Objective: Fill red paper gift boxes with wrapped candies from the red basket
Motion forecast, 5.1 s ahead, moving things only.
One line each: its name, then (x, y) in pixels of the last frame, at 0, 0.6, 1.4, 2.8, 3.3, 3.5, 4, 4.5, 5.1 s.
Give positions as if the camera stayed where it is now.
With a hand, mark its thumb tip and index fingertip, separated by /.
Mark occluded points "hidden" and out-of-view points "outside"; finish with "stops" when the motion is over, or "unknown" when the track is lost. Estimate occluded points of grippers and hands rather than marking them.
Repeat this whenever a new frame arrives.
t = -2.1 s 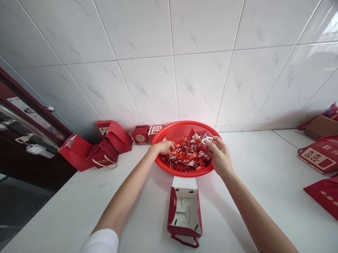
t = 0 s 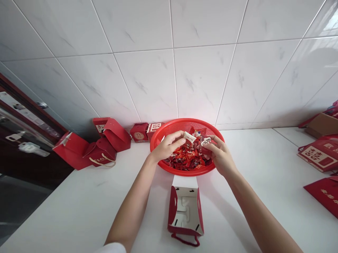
bunch of red candies with white labels: (205, 142) (209, 139) (206, 138) (216, 135) (215, 135) (215, 135) stops
red and cream wrapped candy: (190, 137) (195, 140) (195, 140) (210, 133) (209, 134) (208, 134) stops
left hand: (188, 139)/(192, 142) (191, 141)/(193, 141) (195, 143)/(192, 136) (192, 149)/(196, 147) (178, 146)/(182, 146) (178, 143)/(182, 144) (182, 140)/(183, 142) (194, 149)/(194, 152) (200, 165)/(206, 149)
right hand: (202, 143)/(204, 139) (201, 141)/(205, 137) (201, 141)/(200, 137) (217, 132)/(216, 135) (216, 133)/(215, 135) (216, 133)/(215, 135) (215, 134)/(214, 136) stops

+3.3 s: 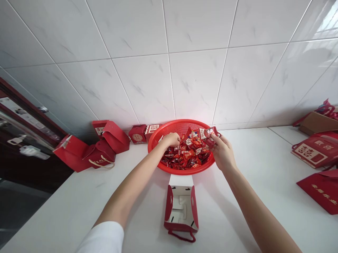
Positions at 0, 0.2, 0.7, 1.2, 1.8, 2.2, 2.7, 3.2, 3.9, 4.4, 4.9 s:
dark red candy packet with patterned edges: hidden hidden hidden hidden hidden hidden hidden hidden hidden (188, 146) (190, 154)
left hand: (175, 147)/(179, 147) (176, 144)/(179, 145) (179, 141)/(181, 143) (191, 149)/(191, 152) (197, 164)/(203, 149) (191, 151)/(195, 147) (192, 151)/(197, 153) (189, 147)/(187, 149) (188, 160)/(192, 157) (194, 141)/(191, 145) (186, 150)/(192, 152)

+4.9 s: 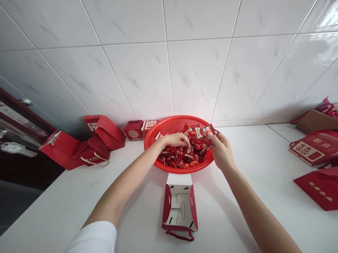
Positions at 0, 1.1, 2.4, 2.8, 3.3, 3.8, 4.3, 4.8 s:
bunch of red candies with white labels: (206, 133) (205, 134) (203, 139) (203, 139) (202, 141) (210, 134) stops
dark red candy packet with patterned edges: (189, 151) (197, 128) (199, 137) (198, 136) (200, 137) (213, 131) stops
left hand: (184, 147)/(190, 149) (196, 130)/(198, 128) (199, 139)/(198, 139) (199, 138)/(197, 137) (182, 123)/(183, 123) (165, 140)/(167, 141) (165, 139)/(172, 133) (170, 135)/(173, 129)
right hand: (208, 131)/(207, 132) (204, 133)/(203, 131) (197, 137)/(196, 135) (193, 142)/(195, 134) (196, 139)/(197, 134) (209, 130)/(208, 129) stops

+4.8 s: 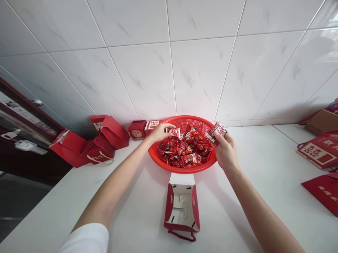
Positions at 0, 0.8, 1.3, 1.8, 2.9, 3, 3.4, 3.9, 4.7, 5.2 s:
bunch of red candies with white labels: (215, 134) (207, 140) (205, 140) (205, 142) (206, 142) (209, 142) (208, 141) (208, 140) (219, 142) (221, 176)
dark red candy packet with patterned edges: (219, 131) (207, 134) (206, 134) (208, 136) (210, 136) (213, 135) (213, 135) (212, 135) (225, 135) (228, 170)
red and white candy packet: (174, 132) (189, 135) (188, 137) (189, 139) (196, 137) (197, 137) (197, 137) (196, 136) (203, 137) (202, 170)
small orange-red candy: hidden hidden hidden hidden hidden hidden hidden hidden (180, 137) (189, 162)
left hand: (173, 135)/(176, 129) (192, 139)/(188, 131) (190, 141)/(186, 132) (192, 145)/(191, 134) (174, 140)/(177, 140) (168, 142)/(172, 142) (168, 156)/(175, 153) (172, 152)/(182, 145) (179, 140)/(176, 141) (190, 172)/(187, 160)
right hand: (214, 130)/(213, 129) (203, 136)/(202, 133) (201, 137)/(198, 133) (199, 139)/(198, 134) (200, 138)/(196, 137) (201, 137)/(198, 137) (201, 137)/(199, 137) (202, 136)/(199, 136) (212, 137)/(206, 131) (210, 174)/(210, 170)

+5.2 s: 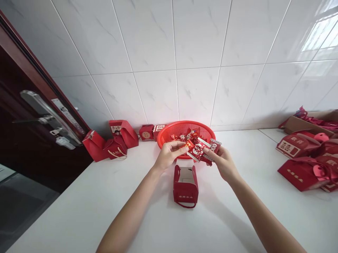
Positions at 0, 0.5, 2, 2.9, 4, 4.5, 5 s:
red paper gift box with rope handle: (185, 185) (185, 185) (194, 188) (191, 188) (187, 190) stops
bunch of red candies with white labels: (210, 151) (201, 161) (202, 170) (210, 169) (205, 173) (198, 168) (193, 177)
dark red candy packet with patterned edges: (214, 147) (209, 157) (213, 171) (216, 173) (214, 177) (216, 174) (215, 174)
red and white candy packet: (198, 149) (182, 145) (182, 173) (194, 177) (186, 186) (183, 183) hidden
small orange-red candy: (190, 145) (177, 144) (184, 171) hidden hidden hidden hidden
left hand: (191, 149)/(189, 145) (179, 148)/(177, 145) (184, 172)/(184, 172) (189, 181)/(190, 178) (179, 189)/(181, 193) (194, 176)/(191, 180) (187, 188)/(186, 186)
right hand: (203, 148)/(203, 150) (199, 159)/(196, 158) (202, 168)/(200, 168) (207, 168)/(205, 168) (204, 173)/(203, 173) (205, 168)/(202, 164) (205, 169)/(202, 165)

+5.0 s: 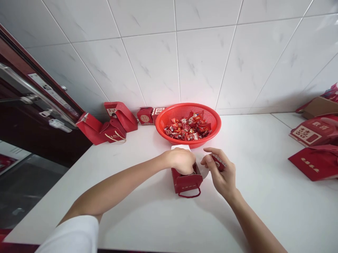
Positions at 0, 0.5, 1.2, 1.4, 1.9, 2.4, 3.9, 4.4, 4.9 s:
red paper gift box with rope handle: (187, 177) (190, 176) (191, 184) (192, 186) (191, 187) (190, 185) (184, 175) (184, 176) (185, 177)
bunch of red candies with white labels: (192, 165) (187, 173) (188, 189) (188, 189) (188, 189) (188, 189) hidden hidden hidden
dark red candy packet with patterned edges: (218, 162) (222, 161) (198, 174) (191, 178) (191, 178) hidden hidden hidden hidden
left hand: (185, 174)/(185, 173) (188, 180)/(189, 179) unknown
right hand: (207, 156)/(204, 152) (210, 155)/(205, 152) (202, 174)/(199, 174) (194, 176)/(188, 178) (196, 175)/(193, 185) (201, 166)/(193, 163) (186, 168)/(188, 147) (190, 162)/(184, 151) (189, 164)/(183, 152)

